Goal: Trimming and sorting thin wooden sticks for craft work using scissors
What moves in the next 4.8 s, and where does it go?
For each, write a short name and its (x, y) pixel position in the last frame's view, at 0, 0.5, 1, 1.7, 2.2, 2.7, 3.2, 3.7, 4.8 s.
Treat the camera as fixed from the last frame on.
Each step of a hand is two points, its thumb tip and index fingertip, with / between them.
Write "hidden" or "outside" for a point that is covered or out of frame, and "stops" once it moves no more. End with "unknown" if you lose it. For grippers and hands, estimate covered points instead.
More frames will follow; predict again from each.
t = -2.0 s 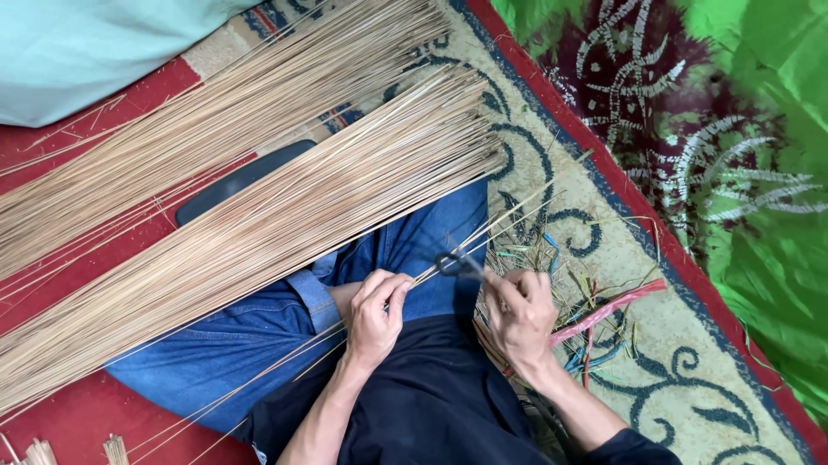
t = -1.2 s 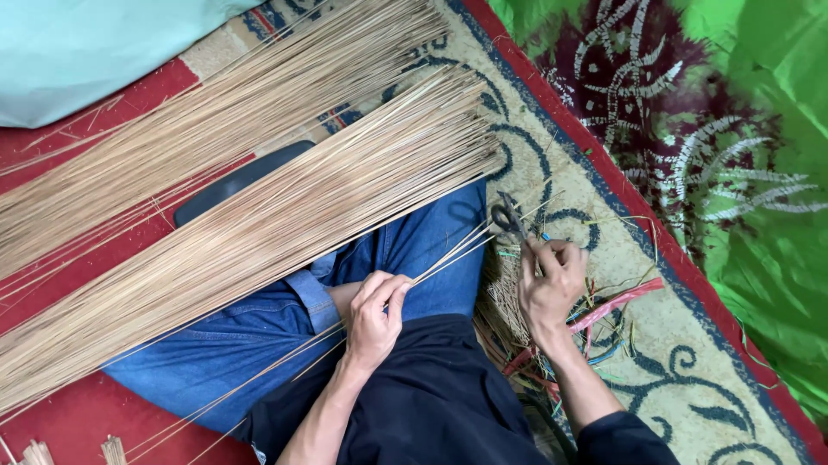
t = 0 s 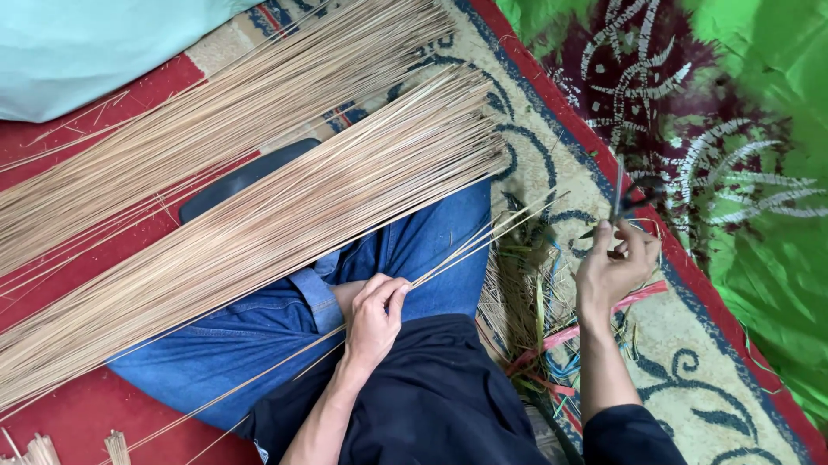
black-handled scissors: (618, 207) (534, 257) (524, 260) stops
small bunch of long thin sticks: (388, 298) (388, 298) (384, 298) (376, 298) (373, 294) (375, 293) (383, 303) (386, 303) (293, 364)
left hand: (405, 284)/(411, 285) (408, 283)/(413, 283) (410, 288)/(404, 282) (402, 289)/(397, 272) (398, 284)/(395, 270) (400, 284)/(396, 271) (414, 294)/(411, 278) (411, 290)/(414, 282) (274, 379)/(275, 375)
right hand: (608, 227)/(619, 222) (547, 257)/(554, 260) (435, 290)/(443, 269) (399, 333)/(391, 298) (449, 253)/(456, 219) (480, 242)/(507, 211) (440, 279)/(440, 258) (433, 276)/(430, 273) (381, 305)/(382, 300)

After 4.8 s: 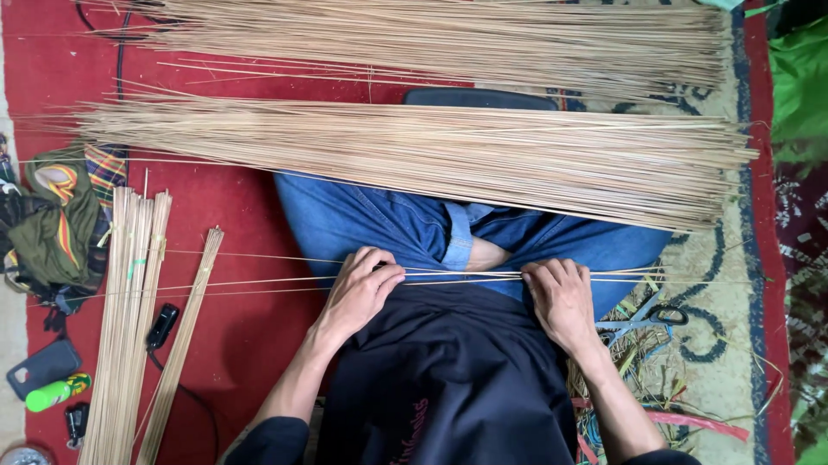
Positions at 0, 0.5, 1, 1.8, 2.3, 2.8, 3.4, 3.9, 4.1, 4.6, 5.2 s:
small bunch of long thin sticks: (420, 275) (444, 279) (455, 277) (457, 274) (458, 277) stops
left hand: (402, 276)/(402, 273) (410, 285)/(406, 278) (417, 280)/(413, 279) (406, 278)/(403, 277) (425, 282)/(424, 280) (436, 284)/(434, 280) (440, 280)/(440, 277) (441, 280)/(441, 276) (439, 280)/(442, 276) (441, 280)/(445, 278) (445, 286)/(441, 275)
right hand: (523, 276)/(524, 273) (523, 282)/(526, 282) (522, 285)/(532, 285) (549, 281)/(552, 282) (506, 279)/(510, 283) (485, 279)/(490, 283) (469, 280)/(478, 287) (504, 277)/(510, 283) (525, 285)/(525, 284) (523, 286)/(524, 284) (528, 297)/(522, 290)

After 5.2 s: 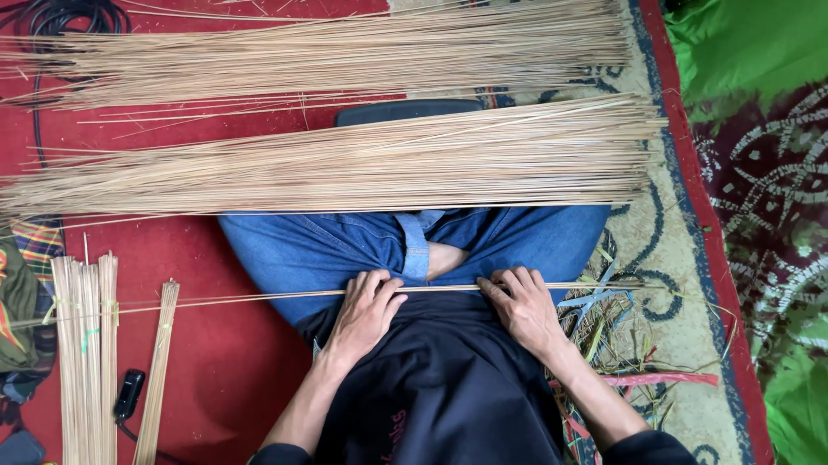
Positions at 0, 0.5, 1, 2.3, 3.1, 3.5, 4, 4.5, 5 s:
small bunch of long thin sticks: (420, 288) (391, 295) (391, 295) (395, 291) (384, 295) stops
single long thin stick: hidden hidden hidden hidden hidden hidden hidden (382, 256) (382, 290)
left hand: (406, 296)/(401, 286) (341, 224)/(337, 212) (338, 217)/(331, 212) (361, 312)/(361, 305) (341, 234)/(338, 212) (339, 211)/(339, 207) (340, 214)/(337, 210) (336, 264)/(326, 259) (340, 299)/(328, 296)
right hand: (488, 292)/(481, 285) (463, 222)/(466, 212) (478, 209)/(476, 210) (492, 290)/(495, 281) (465, 229)/(470, 211) (461, 207)/(462, 205) (466, 207)/(469, 207) (481, 250)/(490, 246) (480, 282)/(489, 281)

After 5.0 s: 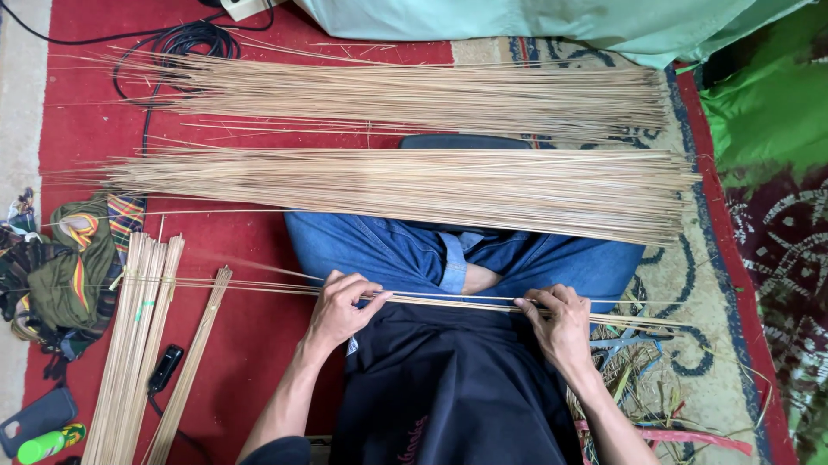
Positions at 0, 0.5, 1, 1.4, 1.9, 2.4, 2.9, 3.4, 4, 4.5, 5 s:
small bunch of long thin sticks: (420, 301) (418, 302) (420, 300) (440, 303) stops
single long thin stick: hidden hidden hidden hidden hidden hidden hidden hidden (460, 232) (465, 251) (481, 261)
left hand: (391, 294)/(381, 291) (368, 300)/(353, 298) (356, 292)/(347, 289) (377, 258)/(373, 254) (435, 219)/(438, 218) (439, 216)/(439, 217) (434, 218)/(441, 221) (445, 221)/(446, 218) (454, 233)/(455, 231) (434, 249)/(438, 246) (476, 265)/(481, 262)
right hand: (516, 302)/(524, 302) (526, 310)/(532, 313) (512, 308)/(519, 309) (498, 287)/(505, 280) (445, 233)/(451, 235) (446, 238)/(444, 240) (466, 265)/(464, 266) (601, 270)/(628, 259) (491, 243)/(493, 232) (527, 262)/(531, 261) (661, 346)/(669, 356)

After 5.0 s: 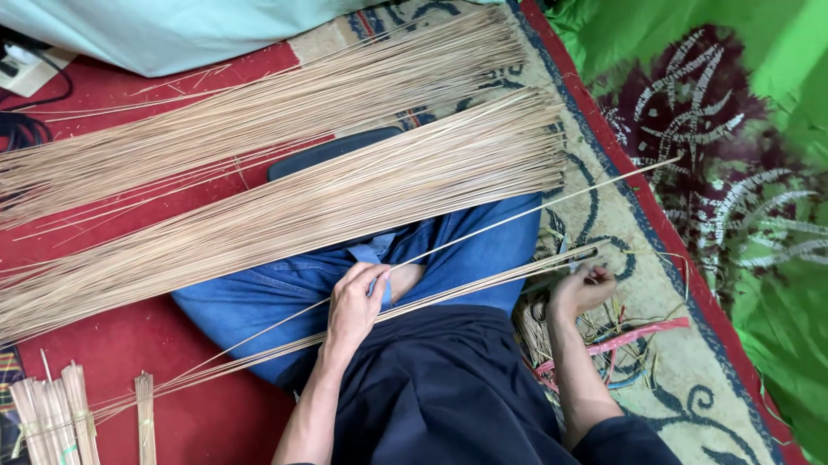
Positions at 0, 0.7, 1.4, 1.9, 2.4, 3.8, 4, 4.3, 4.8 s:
black-handled scissors: (576, 269) (580, 270) (514, 244) (460, 257) (467, 251) (467, 260) (512, 239) (497, 245) (513, 240)
single long thin stick: (391, 267) (403, 268) (399, 275) (395, 280) (392, 283) (420, 272) stops
left hand: (387, 274)/(392, 268) (403, 271)/(410, 266) (406, 275)/(412, 269) (400, 279)/(409, 273) (391, 284)/(400, 277) (426, 270)/(433, 267) (429, 268)/(435, 267) stops
right hand: (589, 269)/(597, 275) (564, 270)/(574, 275) (510, 261)/(511, 256) (459, 278)/(463, 276) (470, 275)/(473, 272) (472, 284)/(473, 281) (511, 263)/(511, 262) (504, 266)/(502, 261) (513, 259)/(519, 252)

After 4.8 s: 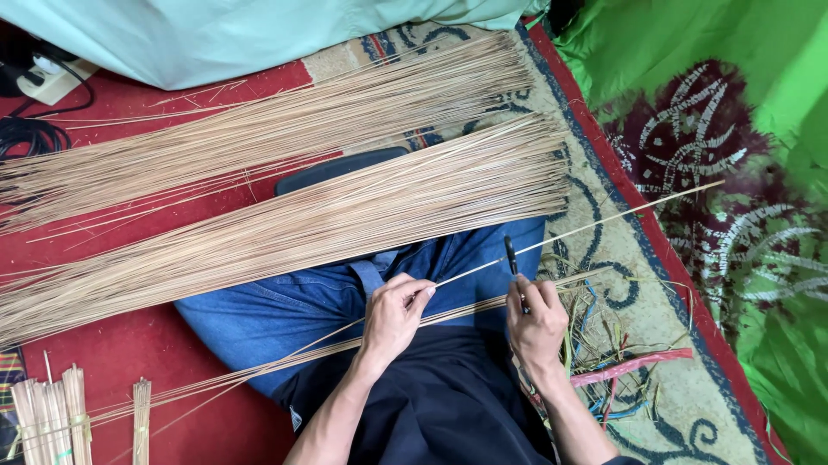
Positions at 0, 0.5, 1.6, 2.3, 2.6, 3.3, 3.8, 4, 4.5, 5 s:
black-handled scissors: (514, 265) (511, 264) (445, 290) (491, 265) (472, 272) (492, 265) (459, 287) (500, 266) (491, 262) (451, 284)
right hand: (513, 284)/(519, 276) (511, 284)/(516, 277) (457, 317)/(459, 304) (491, 289)/(496, 284) (474, 300)/(476, 295) (493, 288)/(496, 289) (471, 307)/(469, 304) (508, 285)/(506, 282) (506, 282)/(511, 288) (472, 307)/(467, 300)

